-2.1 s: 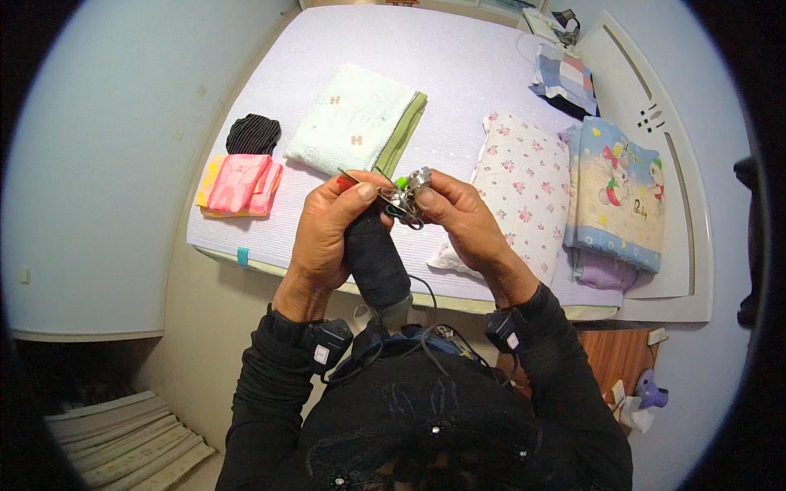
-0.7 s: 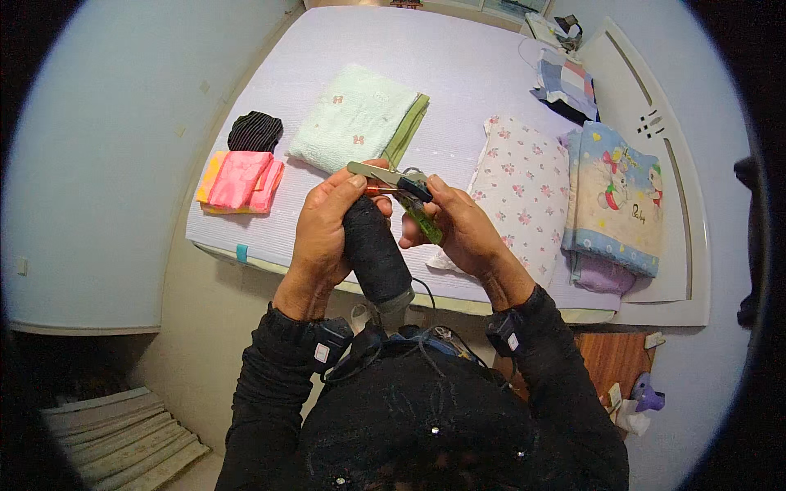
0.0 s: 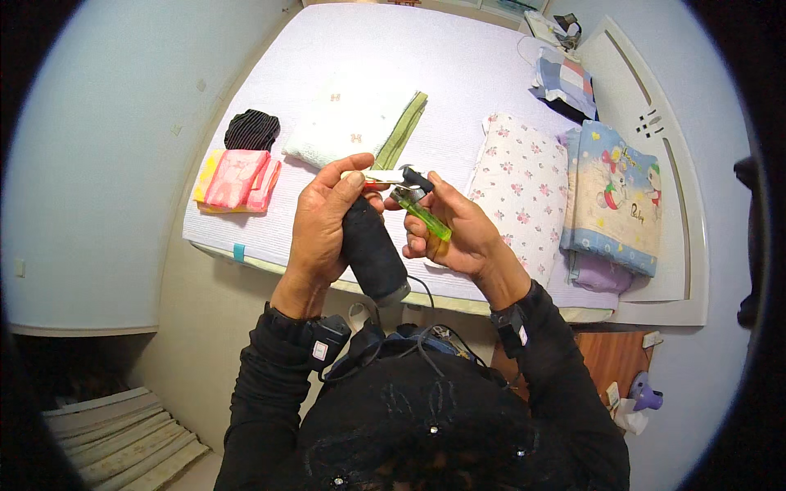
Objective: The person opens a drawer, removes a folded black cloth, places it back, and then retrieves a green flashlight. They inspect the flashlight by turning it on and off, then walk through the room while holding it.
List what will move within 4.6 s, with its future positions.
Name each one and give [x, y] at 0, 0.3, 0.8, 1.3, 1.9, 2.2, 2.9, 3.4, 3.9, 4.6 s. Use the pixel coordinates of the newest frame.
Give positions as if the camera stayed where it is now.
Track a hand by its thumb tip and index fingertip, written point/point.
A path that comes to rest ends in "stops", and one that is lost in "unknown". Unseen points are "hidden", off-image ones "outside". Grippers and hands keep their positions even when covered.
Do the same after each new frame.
black thread spool: [372, 250] [372, 246] [372, 243] [376, 246] [375, 252] [368, 255] [375, 267] [365, 247] [352, 182] [370, 155]
bunch of sewing tools (snips, thimbles, green case): [410, 196] [403, 183] [396, 171] [396, 161] [388, 154] [384, 151] [409, 163] [448, 161] [430, 179] [430, 168]
left hand: [357, 172]/[369, 157] [353, 166]/[369, 162] [347, 164]/[366, 168] [364, 171]/[378, 174] [357, 171]/[377, 180] [349, 173]/[371, 179] [373, 180]/[395, 194] [342, 167]/[369, 176] [286, 130]/[316, 130] [333, 140]/[341, 109]
right hand: [435, 175]/[394, 201] [429, 178]/[391, 201] [430, 180]/[399, 190] [430, 187]/[407, 172] [403, 205]/[401, 165] [402, 203]/[411, 176] [405, 181]/[390, 171] [426, 177]/[421, 163] [394, 214]/[387, 180] [428, 183]/[397, 197]

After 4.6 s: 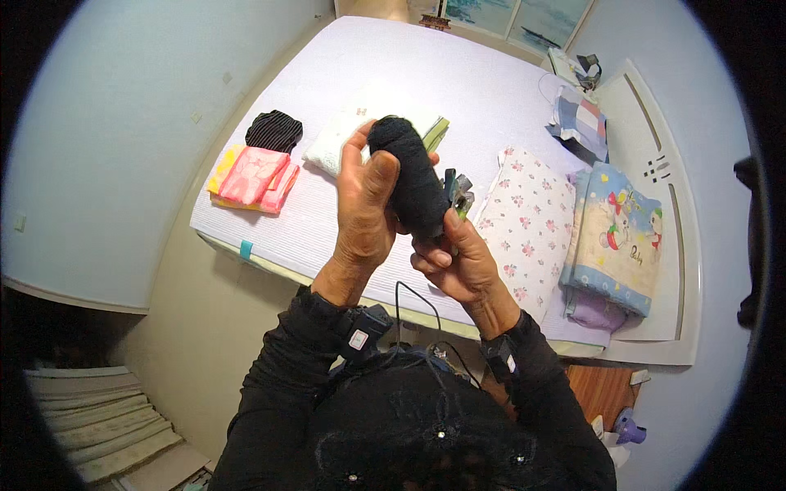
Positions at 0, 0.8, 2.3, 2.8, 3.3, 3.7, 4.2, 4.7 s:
black thread spool: [409, 176] [428, 157] [354, 204] [362, 236] [477, 308] [572, 402] [568, 412] [557, 440]
bunch of sewing tools (snips, thimbles, green case): [458, 194] [465, 184] [403, 213] [412, 255] [500, 329] [578, 418] [561, 434] [543, 451]
left hand: [387, 157]/[386, 129] [456, 199]/[435, 170] [327, 181]/[343, 171] [351, 208]/[375, 214] [497, 303]/[496, 284] [574, 391]/[566, 388] [575, 426]/[570, 420] [565, 448]/[559, 446]
right hand: [455, 208]/[424, 217] [469, 195]/[442, 210] [373, 236]/[375, 245] [389, 270]/[385, 263] [485, 345]/[474, 330] [573, 431]/[566, 416] [560, 435]/[554, 433] [539, 457]/[549, 448]

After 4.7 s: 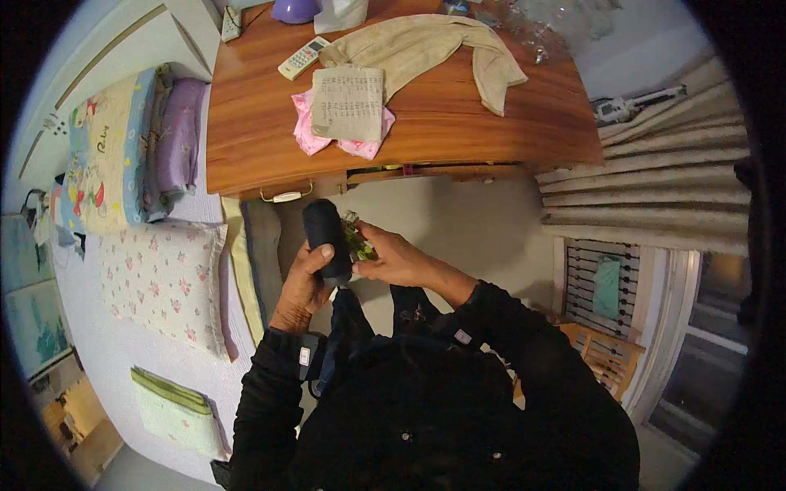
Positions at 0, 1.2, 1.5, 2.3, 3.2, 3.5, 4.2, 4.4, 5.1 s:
black thread spool: [327, 241] [345, 265] [346, 272] [360, 254] [397, 198] stops
bunch of sewing tools (snips, thimbles, green case): [356, 239] [368, 268] [367, 275] [379, 265] [367, 196] [367, 196] hidden hidden hidden
wide wooden desk drawer: [432, 173] [420, 171] [419, 175] [436, 219] [442, 221] [444, 224] [455, 217] stops
left hand: [329, 248]/[339, 229] [344, 269]/[351, 258] [344, 277]/[350, 265] [361, 258]/[362, 249] [360, 214]/[332, 201] [363, 213]/[356, 212] [367, 215]/[349, 201] [359, 224]/[346, 212] [376, 249]/[374, 248]
right hand: [357, 268]/[350, 230] [423, 162]/[419, 170] [420, 168]/[419, 176] [428, 234]/[427, 236] [426, 240]/[424, 242] [423, 240]/[420, 240] [458, 256]/[450, 261] [518, 228]/[511, 231] [509, 190]/[507, 190]

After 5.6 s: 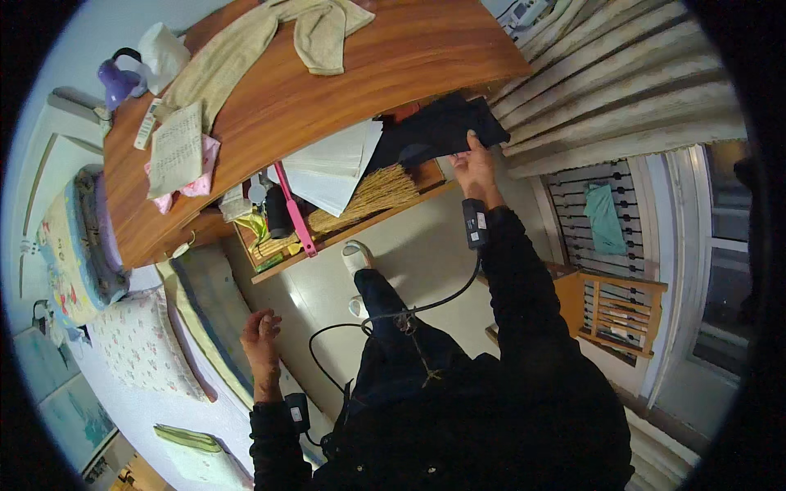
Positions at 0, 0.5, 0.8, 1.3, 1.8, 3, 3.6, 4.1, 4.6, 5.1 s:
black cloth sleeve with grey ring: [440, 129] [454, 111] [432, 103] [365, 108] [337, 130] [296, 157] [295, 175] [293, 202] [296, 222] [351, 212]
black cloth sleeve with grey ring: hidden hidden hidden hidden [289, 123] [265, 160] hidden hidden hidden [281, 292]
left hand: [266, 318]/[273, 313] [282, 316]/[286, 310] [323, 218]/[323, 208] [346, 188]/[316, 163] [313, 182]/[300, 164] [304, 230]/[283, 201] [235, 261]/[264, 227] [260, 228]/[260, 211] [272, 255]/[269, 236] [266, 296]/[259, 279]
right hand: [471, 133]/[469, 137] [506, 114]/[490, 116] [512, 92]/[490, 85] [403, 81]/[370, 90] [351, 120]/[331, 118] [287, 169]/[279, 154] [317, 132]/[297, 137] [323, 164]/[309, 164] [318, 186]/[306, 190] [332, 187]/[323, 185]

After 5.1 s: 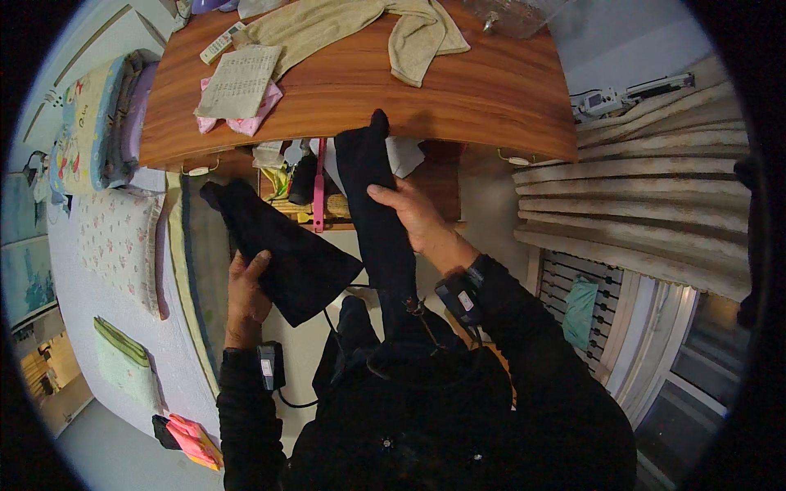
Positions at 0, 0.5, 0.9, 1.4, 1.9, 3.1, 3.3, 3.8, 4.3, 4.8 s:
wide wooden desk drawer: [344, 206] [344, 206] [344, 206] [344, 206] [344, 206] [344, 206] [344, 206] [343, 185] [348, 148] [368, 156]
black cloth sleeve with grey ring: [377, 215] [317, 246] [342, 244] [398, 195] [396, 161] [397, 168] [397, 168] [397, 168] hidden hidden
black cloth sleeve with grey ring: [282, 254] [303, 291] hidden hidden hidden hidden hidden hidden hidden hidden
left hand: [268, 252]/[267, 233] [298, 242]/[298, 229] [321, 243]/[329, 240] [380, 212]/[376, 195] [325, 224]/[317, 218] [315, 224]/[316, 220] [282, 244]/[288, 241] [289, 226]/[293, 218] [286, 169]/[292, 163] [299, 181]/[308, 177]
right hand: [371, 187]/[362, 179] [321, 230]/[307, 227] [370, 241]/[353, 237] [421, 194]/[416, 183] [418, 148]/[411, 149] [424, 228]/[414, 231] [424, 226]/[412, 229] [423, 211]/[414, 214] [411, 157]/[405, 158] [409, 158]/[404, 157]

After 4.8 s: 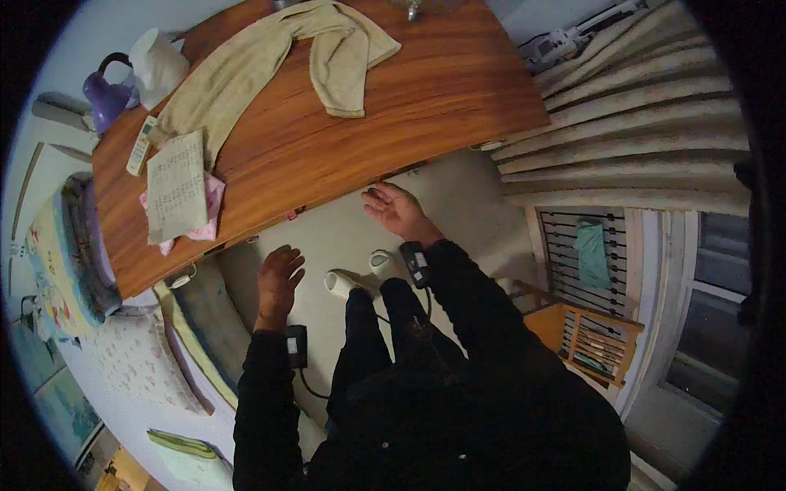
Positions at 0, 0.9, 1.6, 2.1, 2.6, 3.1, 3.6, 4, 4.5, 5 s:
wide wooden desk drawer: [338, 199] [323, 202] [331, 216] stops
pink plastic long-handled swatter: [291, 216] [291, 216] [291, 216] [310, 207] [319, 223] [354, 208] [401, 183] [404, 182] [408, 181] [454, 179]
straw hand broom: [359, 250] [359, 250] [359, 250] [359, 250] [359, 250] [339, 202] [341, 205] stops
left hand: [281, 256]/[288, 246] [301, 216]/[302, 212] [344, 214]/[344, 200] [323, 220]/[324, 213] [330, 253]/[333, 246] [325, 213]/[315, 207] [323, 226]/[315, 205] stops
right hand: [380, 185]/[375, 186] [355, 202]/[362, 180] [360, 211]/[354, 209] [329, 207]/[331, 210] [335, 234]/[335, 241] [378, 218]/[377, 223] [412, 182]/[411, 184] [410, 151]/[409, 149] [428, 185]/[425, 182] [501, 184]/[496, 184]

